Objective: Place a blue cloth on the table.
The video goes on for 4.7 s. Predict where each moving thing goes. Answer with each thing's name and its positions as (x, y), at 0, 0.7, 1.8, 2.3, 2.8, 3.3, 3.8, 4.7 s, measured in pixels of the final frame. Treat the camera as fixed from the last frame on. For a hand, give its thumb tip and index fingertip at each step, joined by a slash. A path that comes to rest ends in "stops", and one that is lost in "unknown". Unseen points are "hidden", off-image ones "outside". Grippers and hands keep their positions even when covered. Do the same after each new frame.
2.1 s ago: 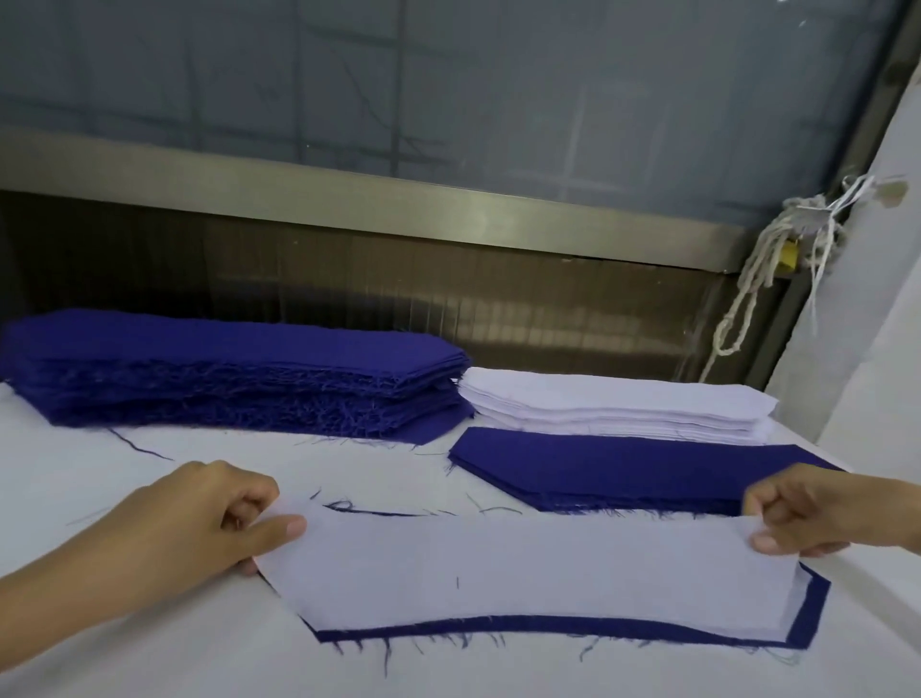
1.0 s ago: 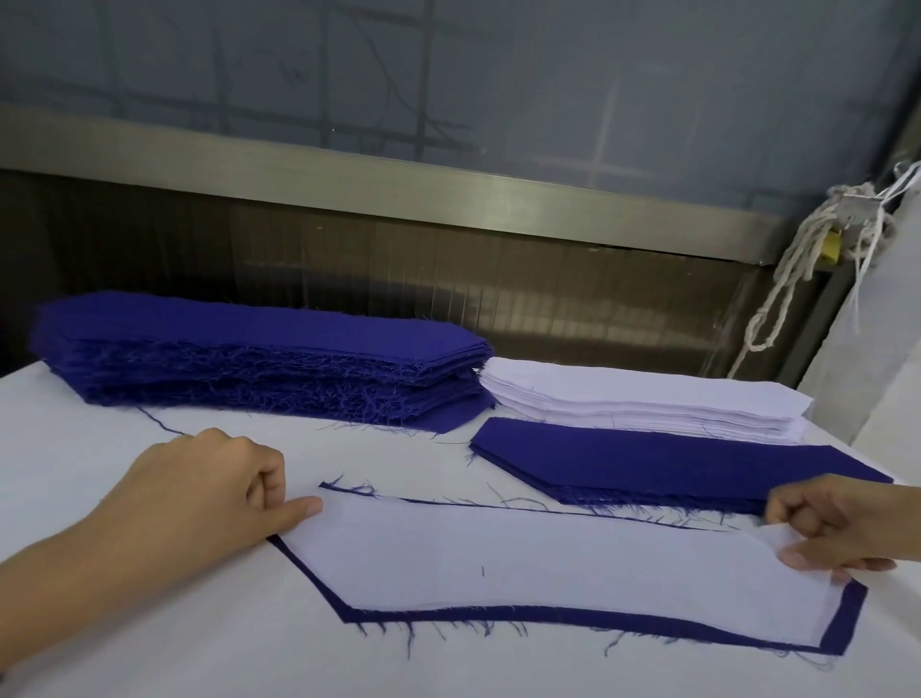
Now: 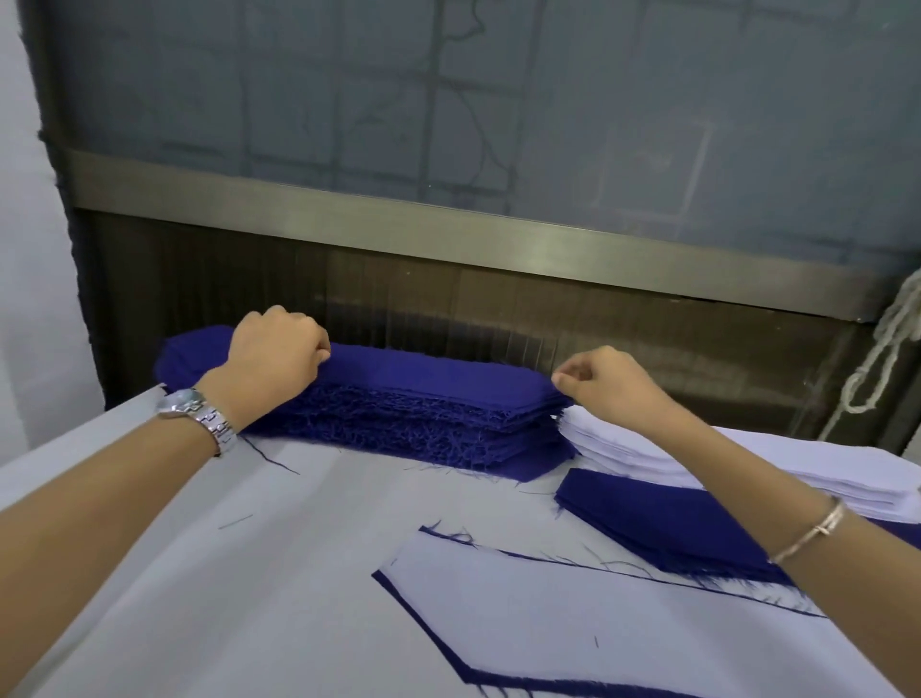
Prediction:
blue cloth piece: (367, 368) (366, 366) (369, 368) (371, 364) (378, 367) (515, 365) (687, 589) (685, 649)
left hand: (328, 345)/(328, 342) (303, 351)/(301, 346) (301, 352)/(296, 341) (287, 356)/(299, 325) (273, 337)/(285, 309) (350, 299)/(345, 294) (454, 465)/(430, 492) (430, 536)/(377, 546)
right hand: (553, 373)/(550, 380) (532, 377)/(545, 400) (538, 372)/(534, 347) (546, 378)/(542, 376) (565, 371)/(558, 367) (720, 368)/(724, 380) (918, 592)/outside (901, 640)/outside

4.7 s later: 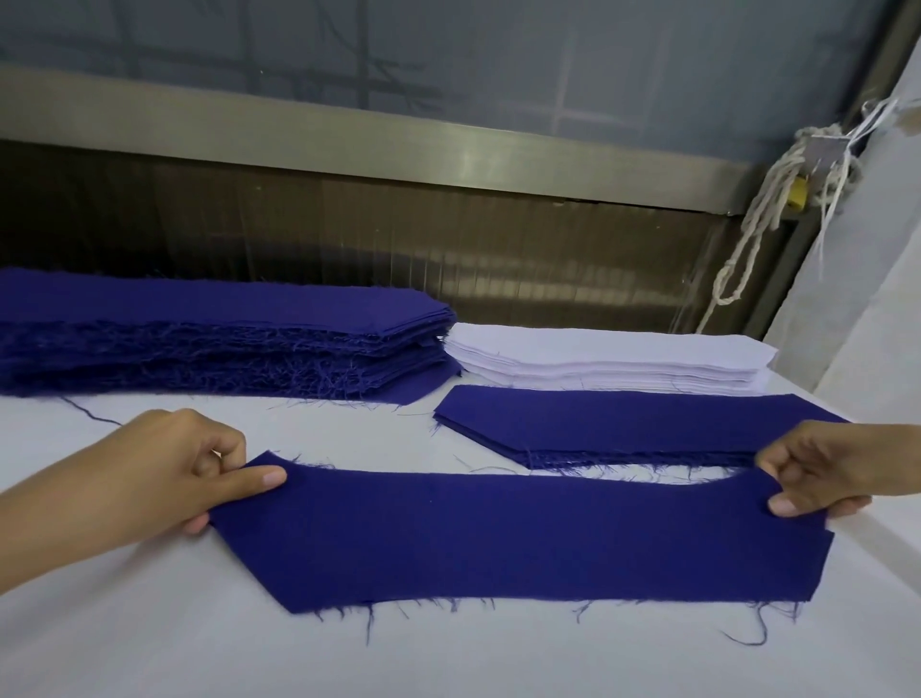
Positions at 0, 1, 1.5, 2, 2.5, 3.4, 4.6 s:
blue cloth piece: (525, 537) (522, 535) (523, 533) (527, 533) (596, 390) (634, 420) (629, 420)
left hand: (278, 472)/(226, 491) (294, 497)/(235, 480) (305, 499)/(258, 499) (298, 482)/(307, 451) (410, 359)/(402, 365) (464, 388)/(453, 407) (401, 298)/(383, 320)
right hand: (738, 494)/(758, 490) (758, 501)/(778, 505) (735, 500)/(747, 503) (792, 511)/(754, 496) (801, 382)/(790, 379) (818, 417)/(854, 433) (745, 380)/(753, 355)

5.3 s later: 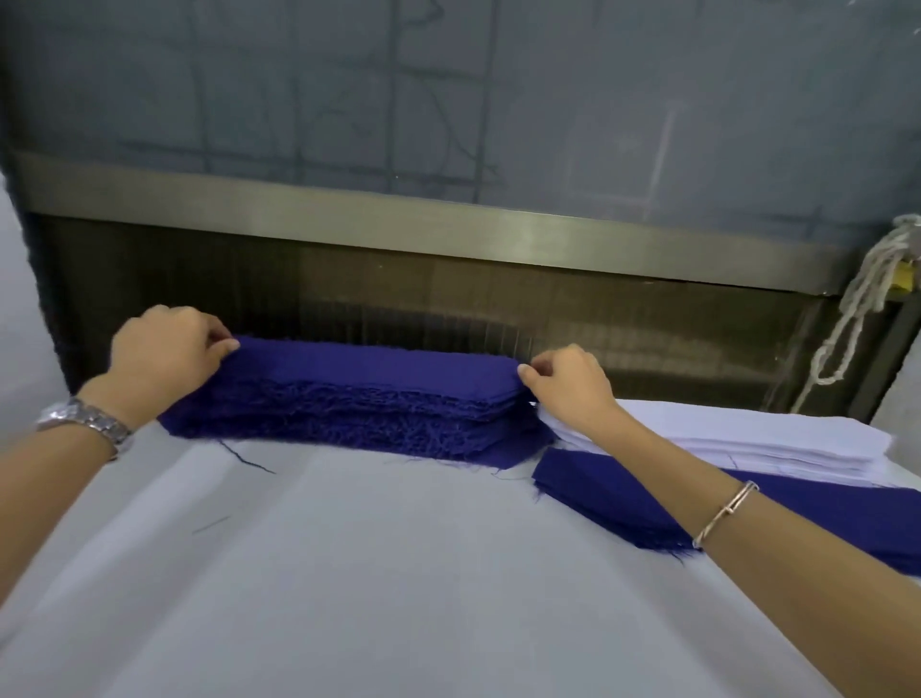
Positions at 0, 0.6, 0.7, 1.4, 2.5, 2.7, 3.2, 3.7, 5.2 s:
blue cloth piece: (338, 364) (334, 366) (335, 366) (338, 364) (348, 359) (356, 345) (467, 398) (610, 599) (622, 622)
left hand: (231, 340)/(226, 339) (218, 346)/(221, 343) (217, 345)/(221, 343) (217, 344)/(221, 343) (229, 342)/(236, 328) (230, 306)/(227, 297) (312, 342)/(323, 353) (400, 519)/(388, 530) (554, 389)/(558, 375)
right hand: (523, 362)/(529, 385) (506, 361)/(521, 350) (506, 362)/(521, 349) (519, 347)/(524, 337) (538, 329)/(533, 322) (557, 328)/(554, 321) (703, 388)/(694, 393) (878, 587)/outside (888, 480)/outside

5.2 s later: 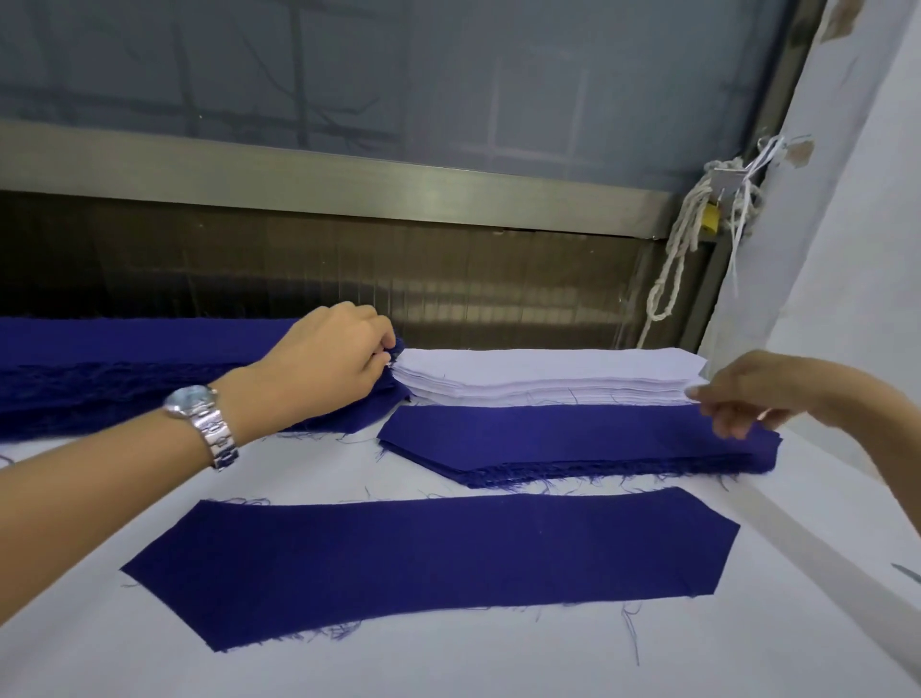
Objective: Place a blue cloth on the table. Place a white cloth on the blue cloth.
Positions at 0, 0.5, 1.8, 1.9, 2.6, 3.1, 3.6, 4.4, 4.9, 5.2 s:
white cloth piece: (550, 366) (548, 365) (550, 365) (549, 365) (563, 356) (523, 350) (453, 505) (465, 546) stops
left hand: (391, 345)/(399, 331) (421, 345)/(424, 347) (441, 352)/(421, 354) (441, 352)/(421, 355) (440, 330)/(435, 329) (355, 305)/(361, 316) (214, 491)/(150, 524) (214, 526)/(170, 550) (185, 534)/(170, 515) (177, 529)/(158, 510)
right hand: (687, 397)/(712, 423) (696, 355)/(699, 367) (685, 338)/(693, 328) (691, 337)/(697, 329) (710, 342)/(713, 342) (703, 345)/(708, 351) (690, 469)/(709, 480) (688, 506)/(701, 503) (693, 524)/(704, 504) (701, 520)/(713, 495)

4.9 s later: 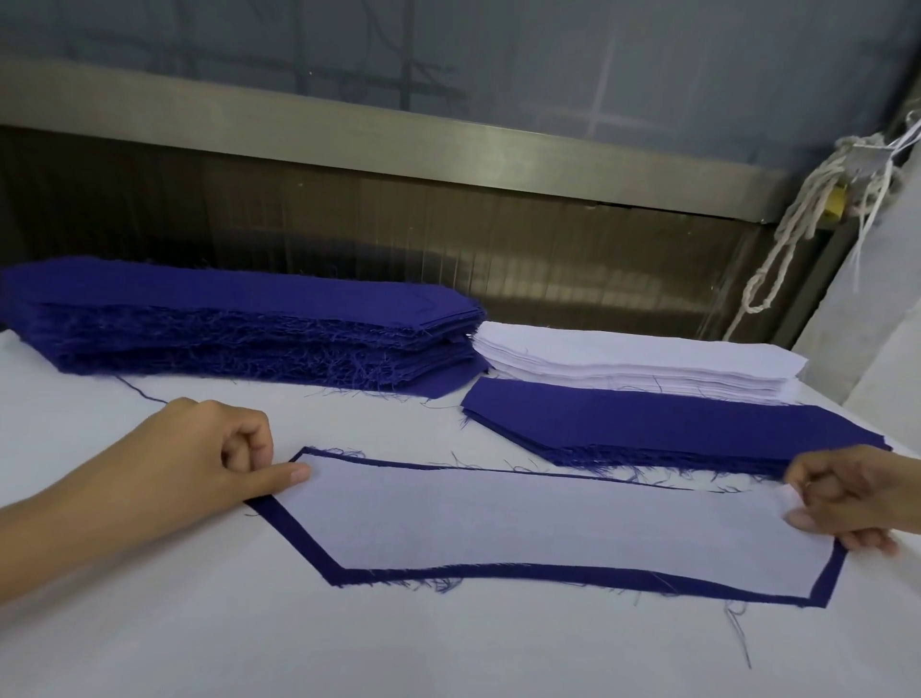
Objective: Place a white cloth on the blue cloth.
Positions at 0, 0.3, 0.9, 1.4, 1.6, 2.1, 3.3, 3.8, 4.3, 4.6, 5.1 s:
white cloth piece: (640, 350) (640, 350) (640, 350) (629, 351) (626, 353) (622, 352) (631, 350) (638, 353) (651, 299) (596, 367) (542, 500)
left hand: (299, 474)/(280, 456) (291, 469)/(268, 450) (386, 375)/(380, 376) (513, 312)/(510, 316) (511, 319)/(496, 326) (506, 320)/(499, 327) (508, 322)/(505, 310) (512, 313)/(511, 312) (498, 245)/(496, 257) (404, 304)/(383, 338) (333, 446)/(267, 473)
right hand: (788, 531)/(798, 512) (796, 528)/(809, 504) (800, 402)/(806, 418) (769, 356)/(762, 355) (762, 349)/(770, 362) (768, 347)/(773, 361) (804, 343)/(810, 341) (816, 351)/(817, 353) (863, 321)/(869, 330) (828, 390)/(842, 411) (789, 500)/(813, 513)

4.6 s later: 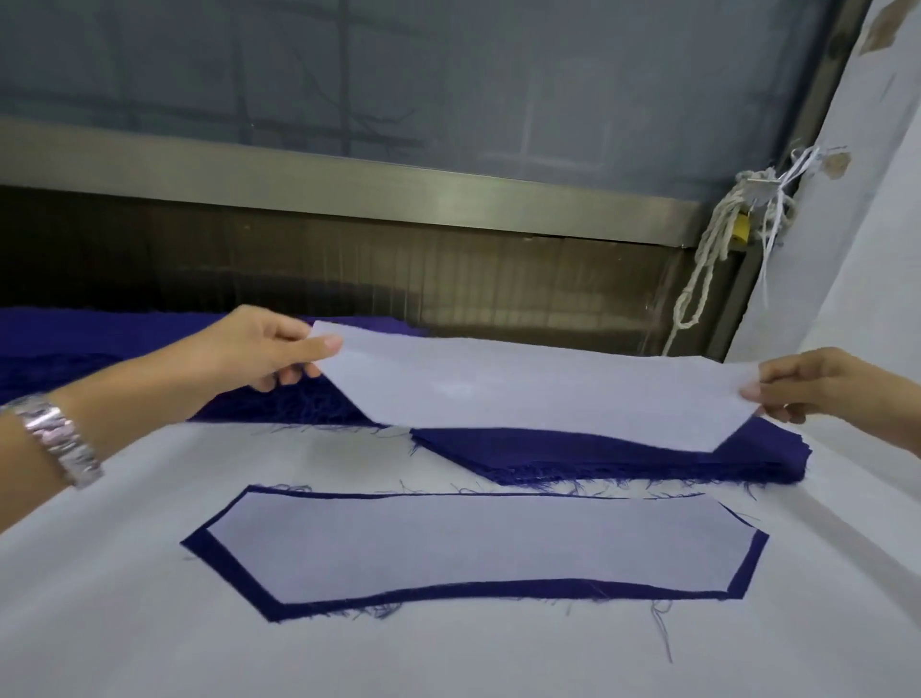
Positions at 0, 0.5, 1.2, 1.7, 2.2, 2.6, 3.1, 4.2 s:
white cloth piece: (535, 387) (491, 520) (495, 534) (495, 537) (489, 539) stops
left hand: (345, 338)/(327, 372) (274, 482)/(208, 514) (266, 503)/(237, 526) (261, 508)/(233, 526) (262, 505)/(239, 518) (261, 506)/(236, 517) (235, 495)/(201, 503) (268, 322)/(261, 319)
right hand: (742, 396)/(757, 414) (716, 501)/(741, 512) (711, 505)/(728, 503) (714, 510)/(731, 502) (722, 520)/(728, 507) (723, 524)/(726, 508) (729, 523)/(733, 503) (405, 314)/(408, 332)

